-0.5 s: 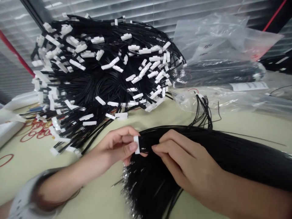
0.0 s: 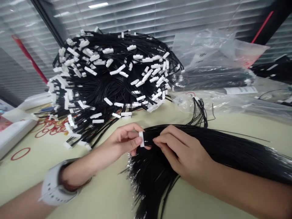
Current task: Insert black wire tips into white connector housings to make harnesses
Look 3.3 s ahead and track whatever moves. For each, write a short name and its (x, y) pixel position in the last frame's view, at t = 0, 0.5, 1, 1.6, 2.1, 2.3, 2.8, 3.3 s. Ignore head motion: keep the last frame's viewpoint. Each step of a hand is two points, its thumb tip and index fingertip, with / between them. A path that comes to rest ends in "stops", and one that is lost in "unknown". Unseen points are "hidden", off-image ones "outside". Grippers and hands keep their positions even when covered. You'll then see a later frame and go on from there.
black wire harness with white connector: (142, 139) (144, 140) (149, 139) (141, 134) (143, 137) (143, 137) (145, 141) (146, 142)
left hand: (144, 138)/(145, 139) (149, 139)/(148, 139) (151, 138)/(151, 140) (142, 133)/(144, 133) (145, 137)/(146, 137) (145, 138)/(147, 137) (146, 140)/(148, 140) (147, 144)/(151, 143)
right hand: (161, 143)/(154, 144) (161, 144)/(155, 147) (172, 146)/(161, 145) (170, 162)/(160, 162) (160, 140)/(155, 143) (163, 143)/(155, 143) (157, 140)/(152, 140) (159, 143)/(153, 143)

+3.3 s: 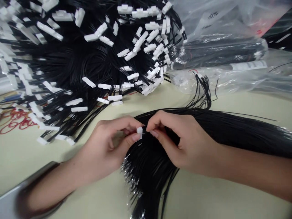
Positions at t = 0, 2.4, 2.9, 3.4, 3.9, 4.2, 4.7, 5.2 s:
left hand: (141, 134)/(147, 132) (229, 144)/(193, 102) (224, 140)/(192, 103) (208, 136)/(198, 106) (212, 142)/(197, 108) (207, 147)/(189, 109) (202, 146)/(184, 110) unknown

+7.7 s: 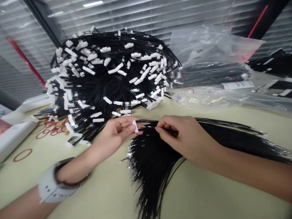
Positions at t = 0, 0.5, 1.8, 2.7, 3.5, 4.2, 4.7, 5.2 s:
black wire harness with white connector: (136, 127) (136, 127) (138, 130) (141, 135) (146, 138) (145, 132) (140, 129) (139, 129)
single black wire with metal tip: (155, 128) (155, 130) (153, 135) (152, 137) (152, 140) (153, 134) hidden hidden
left hand: (139, 124)/(142, 120) (138, 125)/(141, 122) (141, 129)/(144, 126) (144, 135)/(149, 131) (150, 139)/(153, 133) (147, 132)/(149, 128) (144, 129)/(145, 127) (143, 128)/(144, 126)
right hand: (161, 130)/(162, 134) (160, 131)/(161, 137) (160, 136)/(159, 143) (159, 139)/(156, 143) (157, 139)/(156, 145) (160, 135)/(161, 136) (164, 157)/(156, 157) (156, 146)/(157, 153)

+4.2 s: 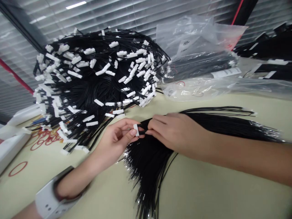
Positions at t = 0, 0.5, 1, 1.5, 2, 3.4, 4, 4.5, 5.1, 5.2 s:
black wire harness with white connector: (137, 130) (132, 128) (131, 128) stops
single black wire with metal tip: hidden hidden (144, 142) (145, 125) (147, 125) (147, 126) stops
left hand: (139, 130)/(140, 126) (136, 127)/(137, 125) (135, 127)/(136, 124) (134, 127)/(134, 124) (131, 126)/(133, 121) (133, 128)/(135, 122) stops
right hand: (153, 131)/(154, 132) (158, 152)/(151, 153) (148, 143)/(150, 149) (147, 124)/(154, 137) (148, 125)/(152, 133) (150, 127)/(152, 133) stops

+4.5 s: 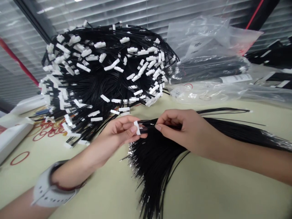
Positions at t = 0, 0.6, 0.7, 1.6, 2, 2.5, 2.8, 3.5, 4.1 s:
black wire harness with white connector: (137, 128) (137, 127) (137, 127) (138, 128) (138, 128) (139, 130) (139, 131) (141, 132) (141, 135)
single black wire with metal tip: (155, 125) (155, 127) (155, 127) (154, 128) (154, 130) (155, 129) (155, 131) (156, 135) (157, 136)
left hand: (141, 127)/(143, 120) (141, 128)/(142, 120) (141, 128)/(143, 120) (142, 127)/(143, 121) (142, 129)/(143, 122) (144, 130)/(146, 126) (144, 130)/(146, 128) (145, 131)/(145, 130) (146, 134)/(147, 134)
right hand: (158, 127)/(161, 133) (159, 129)/(160, 135) (159, 129)/(160, 134) (159, 131)/(161, 136) (158, 132)/(159, 137) (158, 132)/(162, 136) (159, 134)/(161, 137) (161, 139)/(164, 143) (163, 139)/(164, 143)

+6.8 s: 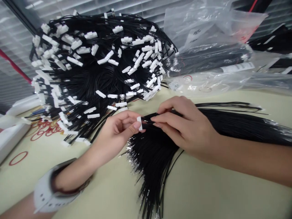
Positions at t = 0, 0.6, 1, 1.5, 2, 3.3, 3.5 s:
single black wire with metal tip: hidden hidden hidden (149, 140) (157, 122) (156, 122) (154, 123)
right hand: (160, 121)/(156, 123) (156, 125)/(155, 128) (167, 155)/(162, 161) (157, 137)/(154, 144) (162, 121)/(160, 125) (161, 122)/(161, 126) (159, 124)/(159, 128)

